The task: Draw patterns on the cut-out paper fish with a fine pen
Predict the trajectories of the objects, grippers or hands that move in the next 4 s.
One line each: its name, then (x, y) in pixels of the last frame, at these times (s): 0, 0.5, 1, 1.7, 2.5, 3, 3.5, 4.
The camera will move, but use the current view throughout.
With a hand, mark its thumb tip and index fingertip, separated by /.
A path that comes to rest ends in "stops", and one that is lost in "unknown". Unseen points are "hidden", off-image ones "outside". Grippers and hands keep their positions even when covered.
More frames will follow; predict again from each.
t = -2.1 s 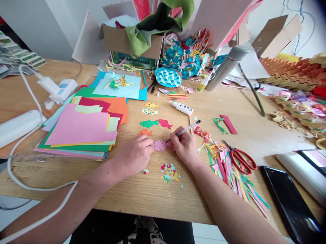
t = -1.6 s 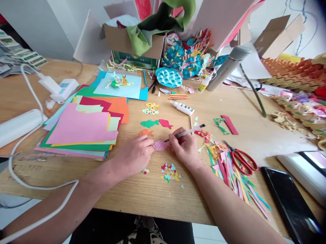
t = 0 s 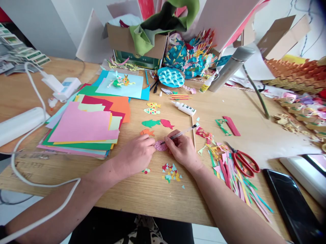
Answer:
fine pen with black tip: (180, 134) (181, 134) (181, 134) (180, 134) (181, 134) (180, 134) (198, 134) (181, 138)
left hand: (149, 149)/(155, 153) (149, 149)/(154, 154) (149, 149)/(154, 154) (148, 149)/(155, 153) (149, 149)/(155, 153) (149, 149)/(156, 153) (149, 148)/(155, 152) (145, 143)/(150, 147)
right hand: (165, 138)/(167, 141) (165, 138)/(168, 142) (165, 137)/(167, 142) (165, 138)/(167, 142) (165, 137)/(168, 141) (165, 138)/(167, 142) (184, 127)/(181, 128) (173, 135)/(169, 132)

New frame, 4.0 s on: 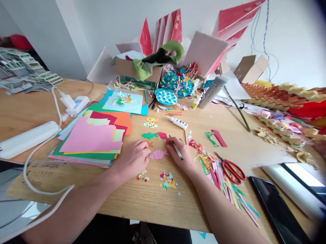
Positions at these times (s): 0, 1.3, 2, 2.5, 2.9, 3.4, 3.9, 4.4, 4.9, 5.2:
fine pen with black tip: (176, 148) (175, 151) (182, 148) (184, 148) (184, 147) (183, 150) (178, 127) (170, 117) (188, 137) (165, 156)
pink dotted paper fish: (158, 155) (157, 155) (156, 144) (155, 145) (155, 145) (155, 145) (159, 125) (157, 122) stops
left hand: (145, 153)/(149, 157) (147, 153)/(151, 154) (149, 143)/(148, 132) (149, 141)/(148, 134) (148, 141)/(148, 135) (148, 141)/(148, 134) (144, 142)/(144, 129) (147, 148)/(153, 137) (140, 139)/(143, 129) (137, 134)/(138, 125)
right hand: (169, 146)/(166, 144) (167, 149)/(165, 149) (167, 145)/(167, 143) (166, 147)/(170, 142) (167, 144)/(171, 139) (165, 146)/(168, 143) (166, 125)/(168, 124) (165, 114)/(166, 112) (177, 125)/(173, 129) (158, 148)/(149, 146)

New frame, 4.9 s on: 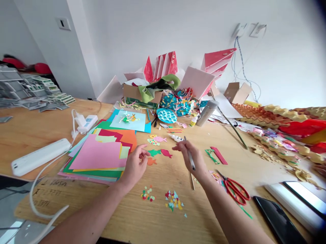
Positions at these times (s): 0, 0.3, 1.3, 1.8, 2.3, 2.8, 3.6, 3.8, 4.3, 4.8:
fine pen with black tip: (190, 155) (169, 173) (166, 166) (175, 164) (170, 177) (176, 166) (177, 177) (181, 171) (173, 171) (176, 171)
green paper fish: (154, 152) (154, 152) (154, 152) (155, 157) (156, 157) (156, 157) (158, 160) (160, 161) stops
orange paper fish: (151, 162) (151, 162) (158, 165) (158, 166) (157, 166) (161, 169) (163, 171) stops
left hand: (145, 156)/(148, 146) (143, 152)/(144, 143) (149, 172)/(157, 173) (147, 169)/(155, 164) (146, 169)/(154, 167) (148, 169)/(156, 167) (147, 171)/(157, 168) (149, 172)/(158, 169) stops
right hand: (179, 143)/(176, 147) (162, 166)/(154, 163) (164, 164)/(155, 157) (175, 162)/(167, 157) (168, 173)/(158, 172) (174, 164)/(166, 158) (174, 175)/(169, 175) (177, 167)/(170, 166) (173, 170)/(165, 167) (173, 168)/(167, 165)

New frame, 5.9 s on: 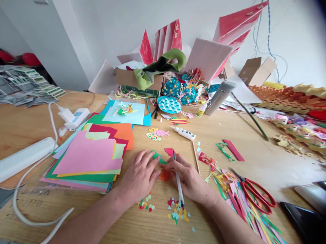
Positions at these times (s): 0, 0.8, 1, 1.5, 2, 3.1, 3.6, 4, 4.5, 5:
fine pen with black tip: (178, 180) (184, 186) (188, 180) (189, 180) (191, 180) (185, 172) (188, 167) (180, 165) (178, 165) (177, 164)
green paper fish: (158, 158) (159, 162) (159, 163) stops
orange paper fish: (165, 176) (170, 173) (175, 171) (175, 171) (176, 171) (177, 169) (177, 169) hidden hidden hidden
left hand: (159, 170)/(159, 158) (158, 171)/(161, 168) (158, 173)/(161, 170) (159, 176)/(162, 172) (159, 176)/(161, 171) (159, 176)/(161, 175) (160, 178)/(161, 175) (161, 180)/(163, 174) (161, 180)/(161, 179) (161, 185)/(163, 177)
right hand: (174, 175)/(165, 174) (179, 181)/(173, 184) (183, 175)/(176, 178) (183, 174)/(178, 177) (184, 175)/(177, 176) (179, 170)/(169, 160) (180, 157)/(173, 163) (167, 160)/(167, 163) (165, 160)/(169, 165) (165, 160)/(168, 166)

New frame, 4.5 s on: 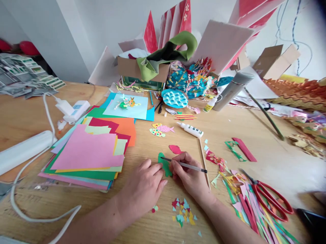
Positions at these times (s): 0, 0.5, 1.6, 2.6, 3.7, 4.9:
left hand: (165, 180)/(165, 178) (164, 185)/(166, 176) stops

